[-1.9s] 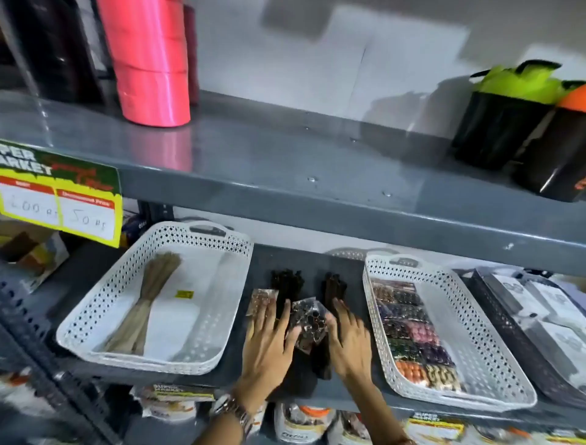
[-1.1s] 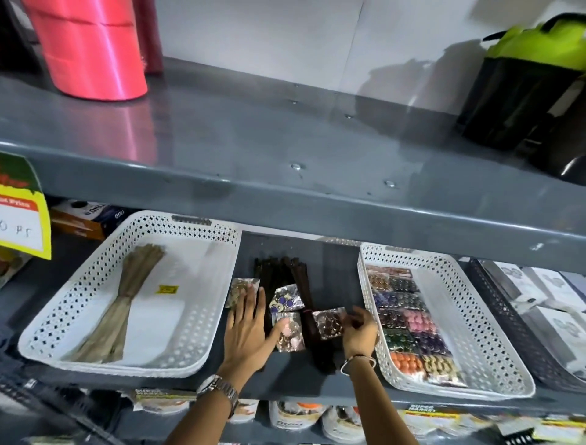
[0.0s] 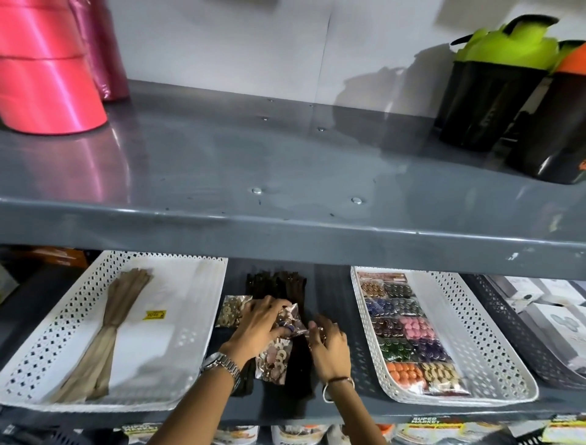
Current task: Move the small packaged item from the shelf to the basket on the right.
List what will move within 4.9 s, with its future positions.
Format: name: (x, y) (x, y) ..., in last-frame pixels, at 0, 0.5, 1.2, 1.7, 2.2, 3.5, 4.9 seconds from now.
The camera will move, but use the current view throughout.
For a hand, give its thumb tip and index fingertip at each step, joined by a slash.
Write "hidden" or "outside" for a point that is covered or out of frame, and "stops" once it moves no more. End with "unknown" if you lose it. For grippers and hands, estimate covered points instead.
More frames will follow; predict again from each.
packet of gold buttons: (233, 311) (236, 307) (243, 304) (254, 287) (318, 308) (313, 319) (410, 377)
packet of blue and white buttons: (290, 320) (282, 323) (321, 325) (325, 326) hidden hidden (315, 326)
packet of pink buttons: (273, 360) (273, 360) (273, 360) (278, 353) (336, 337) (339, 366) (339, 366)
black zipper bundle: (254, 328) (254, 328) (254, 328) (254, 328) (254, 328) (238, 320) (239, 329)
dark brown zipper bundle: (298, 338) (298, 338) (298, 338) (298, 338) (298, 338) (267, 324) (265, 322)
left hand: (287, 327)/(288, 300) (263, 312)/(248, 294) (270, 310)/(257, 297) (275, 301)/(264, 280) (331, 337)/(332, 306) (284, 331)/(274, 303) (302, 360)/(287, 343)
right hand: (309, 326)/(312, 317) (293, 326)/(297, 314) (307, 342)/(321, 316) (268, 374)/(277, 331) (323, 364)/(344, 334) (299, 328)/(318, 296) (308, 336)/(321, 307)

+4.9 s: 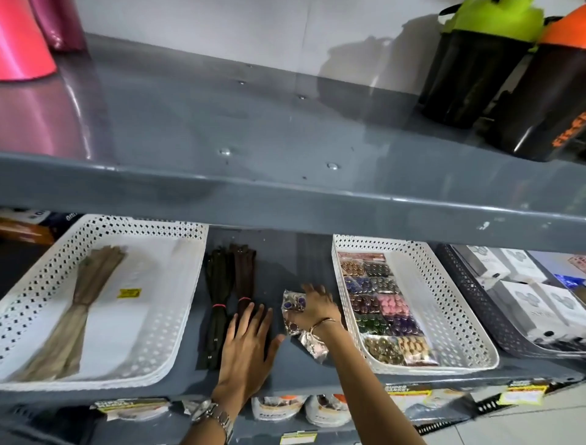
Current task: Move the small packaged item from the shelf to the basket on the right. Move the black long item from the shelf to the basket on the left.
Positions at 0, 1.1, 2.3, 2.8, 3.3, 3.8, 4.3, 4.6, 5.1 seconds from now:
packet of blue and white buttons: (294, 302) (352, 287) (426, 351) stops
packet of pink buttons: (313, 343) (313, 343) (317, 335) (377, 316) (372, 320) stops
packet of dark brown buttons: (292, 325) (292, 325) (292, 325) (292, 325) (292, 325) (304, 310) (415, 319) (407, 321) (407, 321)
left hand: (280, 335)/(266, 319) (279, 325)/(263, 325) (278, 324)/(264, 328) (281, 326)/(264, 327) (281, 326)/(265, 323) (277, 327)/(264, 325) (283, 328)/(268, 322) (257, 294)/(245, 278) (237, 287)/(230, 295)
right hand: (287, 312)/(301, 284) (353, 305)/(352, 287) (310, 334)/(310, 316) (374, 317)/(382, 309) (356, 296)/(360, 281) (305, 319)/(303, 296) (415, 327)/(414, 316) (346, 265)/(355, 263) (239, 291)/(243, 299)

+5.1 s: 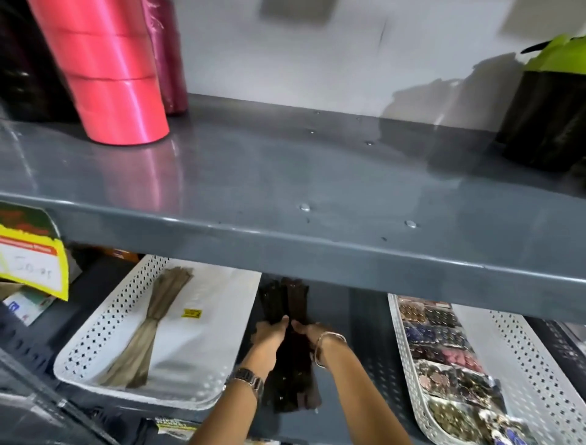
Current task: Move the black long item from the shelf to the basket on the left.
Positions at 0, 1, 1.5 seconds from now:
black zipper bundle: (276, 341) (179, 332) (175, 326)
dark brown zipper bundle: (300, 341) (203, 337) (216, 331)
left hand: (289, 320)/(281, 327) (175, 321)/(186, 300) (196, 320)/(197, 290)
right hand: (290, 325)/(293, 334) (204, 317)/(220, 309) (189, 335)/(219, 308)

